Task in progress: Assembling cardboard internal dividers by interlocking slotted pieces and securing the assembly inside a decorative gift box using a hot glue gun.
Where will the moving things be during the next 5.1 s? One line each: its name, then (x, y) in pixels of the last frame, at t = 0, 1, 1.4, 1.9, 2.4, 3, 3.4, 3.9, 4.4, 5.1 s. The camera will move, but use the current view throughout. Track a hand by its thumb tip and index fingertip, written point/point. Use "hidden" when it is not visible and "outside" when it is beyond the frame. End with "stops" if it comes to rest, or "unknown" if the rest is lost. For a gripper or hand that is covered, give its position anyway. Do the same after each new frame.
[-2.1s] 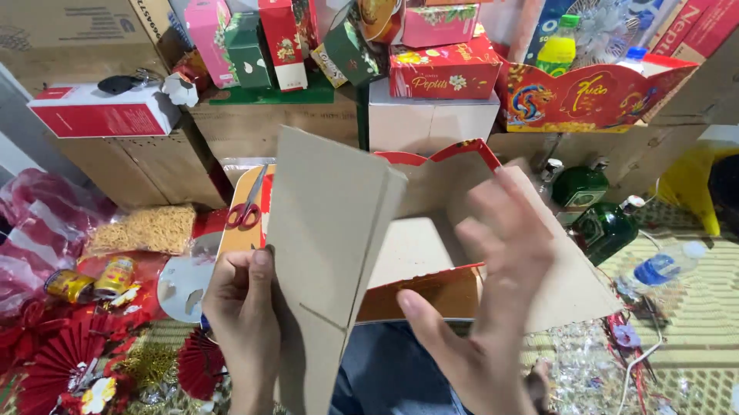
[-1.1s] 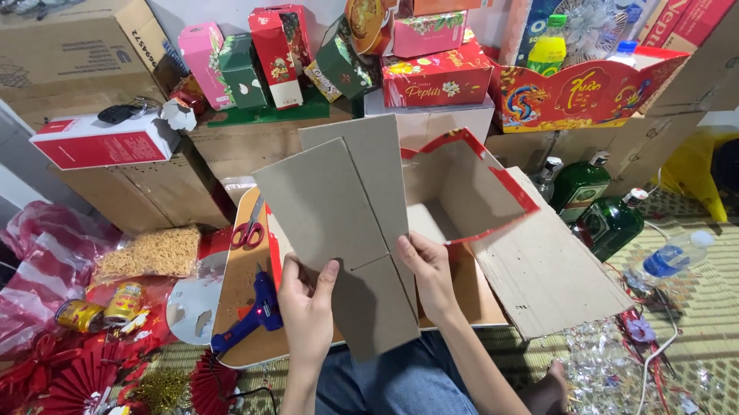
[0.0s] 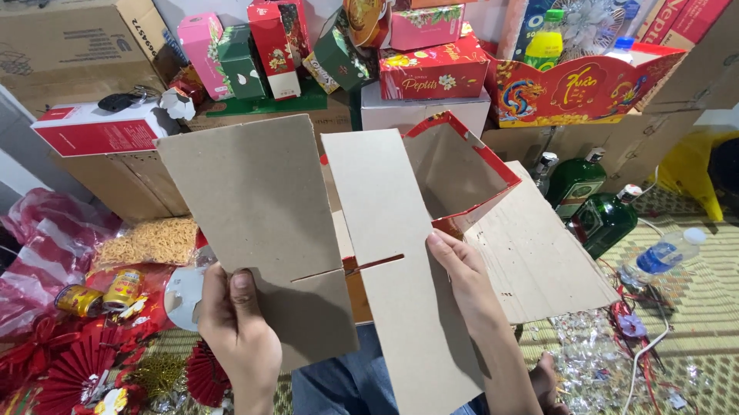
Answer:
slotted cardboard strip: (271, 254) (337, 249) (342, 248) (358, 245) (366, 240) (421, 52) (432, 56) (414, 154) (409, 198) (295, 176)
slotted cardboard strip: (402, 263) (396, 300) (398, 300) (382, 301) (375, 296) (411, 107) (425, 125) (408, 269) (404, 276) (326, 247)
red scalloped gift box: (439, 184) (439, 184) (439, 184) (439, 184) (439, 184) (439, 184) (439, 184) (439, 184) (439, 184) (416, 185)
left hand: (240, 273)/(257, 281) (307, 274)/(316, 270) (311, 273)/(322, 274) (328, 270)/(341, 252) (331, 260)/(346, 236) (516, 368)/(513, 357) outside (410, 231)/(417, 203) (406, 241)/(358, 178) (291, 207)/(293, 202)
right hand: (437, 239)/(421, 240) (413, 254)/(397, 249) (412, 252)/(396, 251) (417, 245)/(391, 254) (395, 251)/(383, 232) (443, 71)/(429, 74) (451, 84)/(437, 89) (450, 198)/(444, 165) (439, 226)/(432, 193) (413, 221)/(417, 214)

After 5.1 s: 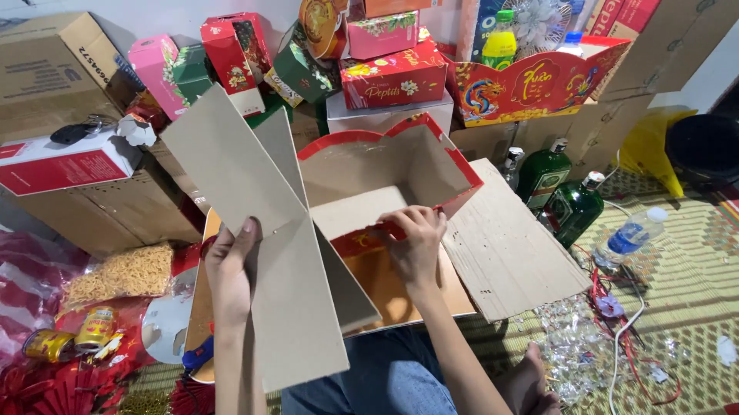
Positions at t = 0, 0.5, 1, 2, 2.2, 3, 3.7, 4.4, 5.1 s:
slotted cardboard strip: (248, 196) (215, 131) (166, 147) (309, 253) (329, 261) (376, 258) (394, 259) (379, 262) (377, 260)
slotted cardboard strip: (286, 265) (189, 149) (248, 241) (340, 318) (348, 321) (381, 302) (401, 296) (384, 308) (380, 309)
red scalloped gift box: (364, 196) (306, 213) stops
blue hot glue gun: (199, 355) (199, 355) (199, 355) (199, 355) (199, 355) (225, 317) (146, 322) (178, 348) (250, 353)
left hand: (245, 228)/(248, 223) (167, 126)/(188, 119) (170, 190)/(174, 179) (294, 289)/(305, 277) (309, 293)/(318, 282) (225, 343)/(208, 310) (169, 345)/(157, 316) (165, 375)/(231, 345) (251, 390)/(273, 351)
right hand: (376, 230)/(378, 223) (253, 398)/(246, 382) unknown

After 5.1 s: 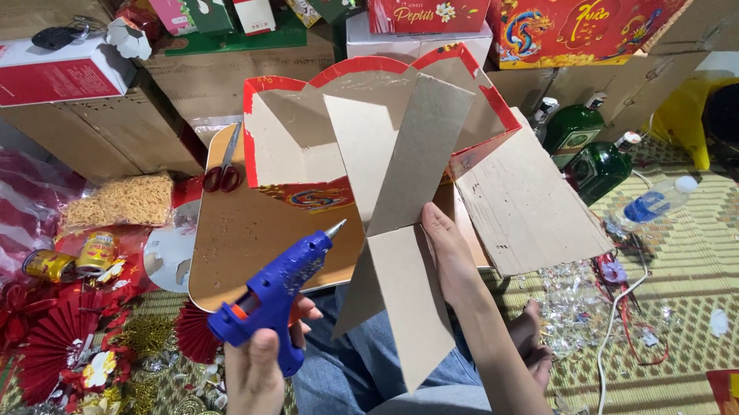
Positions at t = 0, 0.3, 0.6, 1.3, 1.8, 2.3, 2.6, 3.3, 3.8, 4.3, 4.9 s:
slotted cardboard strip: (400, 205) (404, 202) (408, 200) (415, 195) (411, 199) (407, 202) (410, 199) (411, 204) (405, 208) stops
blue hot glue gun: (275, 290) (314, 293) (338, 295) (348, 301) (343, 299) (343, 296) (343, 296) (308, 295) (291, 295) (294, 293) (298, 295)
left hand: (267, 327)/(287, 289) (324, 333)/(319, 301) (362, 324)/(324, 291) (363, 330)/(331, 291) (368, 329)/(328, 294) (361, 320)/(324, 292) (357, 329)/(321, 289) (314, 332)/(312, 296) (276, 334)/(300, 288) (279, 332)/(300, 290) (283, 337)/(289, 287)
right hand: (428, 211)/(406, 212) (438, 209)/(416, 216) (441, 213)/(422, 190) (446, 210)/(426, 192) (441, 211)/(420, 192) (441, 214)/(422, 192) (449, 213)/(440, 186) (444, 211)/(422, 194) (427, 213)/(404, 215) (424, 213)/(406, 223) (427, 213)/(409, 217)

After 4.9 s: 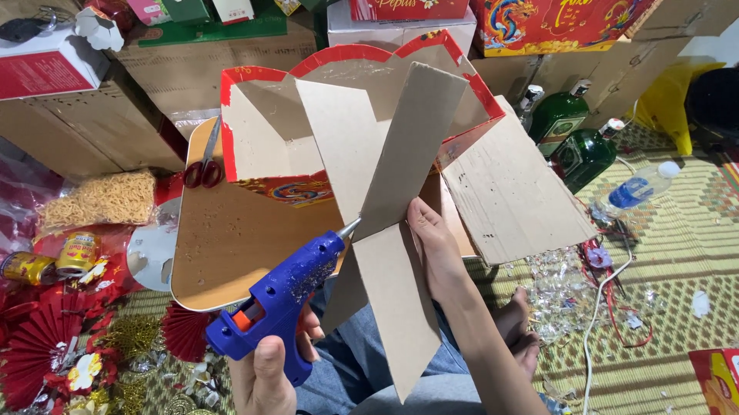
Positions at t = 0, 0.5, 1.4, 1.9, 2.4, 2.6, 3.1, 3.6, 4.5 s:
slotted cardboard strip: (389, 203) (392, 203) (412, 191) (414, 192) (422, 186) (422, 186) (408, 200) (408, 201) (414, 193)
slotted cardboard strip: (383, 254) (386, 254) (400, 243) (401, 241) (410, 235) (410, 237) (400, 253) (400, 253) (404, 247)
blue hot glue gun: (281, 294) (281, 294) (289, 306) (289, 306) (295, 305) (285, 304) (283, 302) (282, 304) (299, 316)
left hand: (265, 338)/(272, 287) (268, 337)/(268, 287) (279, 348)/(289, 303) (281, 347)/(291, 309) (290, 348)/(293, 309) (282, 349)/(272, 305) (278, 346)/(291, 301) (276, 347)/(284, 305) (292, 359)/(302, 322)
right hand: (412, 206)/(394, 211) (414, 205)/(395, 208) (430, 199)/(404, 191) (432, 198)/(406, 191) (441, 194)/(416, 190) (442, 194)/(420, 184) (426, 203)/(404, 201) (427, 202)/(401, 202) (433, 199)/(408, 188)

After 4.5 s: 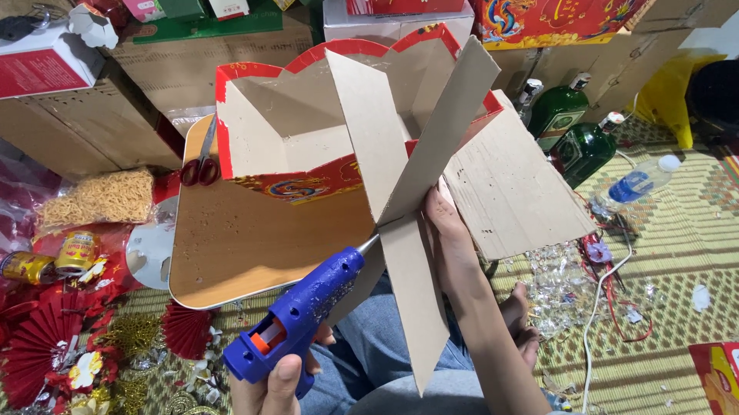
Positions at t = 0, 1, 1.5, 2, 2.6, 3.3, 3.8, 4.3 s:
slotted cardboard strip: (413, 190) (418, 185) (422, 184) (467, 168) (525, 155) (533, 151) (535, 148) (518, 152)
slotted cardboard strip: (403, 244) (406, 237) (410, 235) (455, 208) (506, 191) (513, 188) (512, 185) (498, 192)
blue hot glue gun: (298, 314) (306, 317) (312, 317) (289, 317) (316, 311) (319, 308) (327, 321) (379, 334)
left hand: (291, 357)/(301, 320) (302, 363)/(308, 322) (307, 358)/(314, 328) (284, 361)/(279, 312) (308, 347)/(320, 334) (314, 339)/(321, 340) (319, 358)/(324, 319) (372, 371)/(379, 345)
right hand: (432, 196)/(407, 186) (440, 192)/(417, 186) (445, 189)/(418, 186) (489, 176)/(463, 172) (538, 165)/(511, 157) (547, 161)/(522, 158) (555, 164)/(517, 153) (544, 167)/(509, 156)

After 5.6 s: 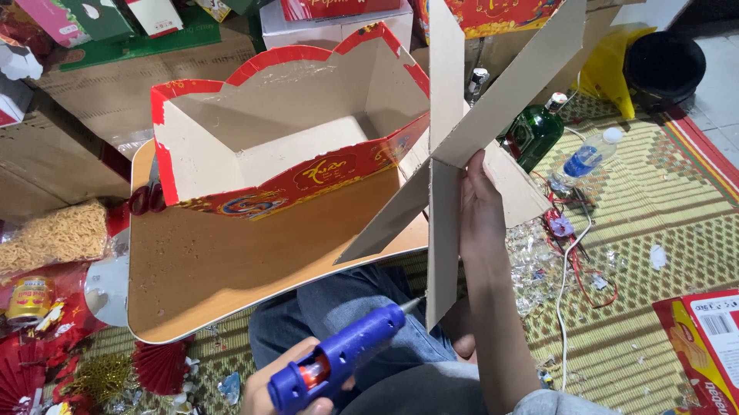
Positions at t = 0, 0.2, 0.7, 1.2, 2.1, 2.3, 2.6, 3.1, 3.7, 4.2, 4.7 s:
slotted cardboard strip: (461, 144) (450, 150) (355, 195) (335, 211) (339, 208) (339, 209) (340, 209) (345, 207) stops
slotted cardboard strip: (445, 184) (437, 191) (354, 246) (338, 266) (342, 260) (341, 260) (342, 259) (346, 257) (348, 256) stops
blue hot glue gun: (339, 355) (300, 340) (240, 189) (266, 126) (272, 149) (272, 153) (273, 156) (243, 162) (168, 152) (179, 157) (186, 165)
left hand: (333, 394)/(334, 360) (298, 386)/(299, 321) (240, 245)/(253, 223) (268, 160)/(261, 192) (270, 187)/(264, 202) (271, 190)/(263, 211) (273, 195)/(266, 212) (244, 200)/(234, 223) (166, 184)/(176, 216) (180, 188)/(190, 222) (186, 201)/(193, 223)
right hand: (482, 158)/(448, 151) (470, 162)/(448, 150) (378, 202)/(349, 196) (359, 218)/(330, 210) (364, 213)/(336, 212) (365, 212)/(335, 212) (367, 212)/(336, 211) (369, 212)/(341, 208) (372, 212)/(346, 209) stops

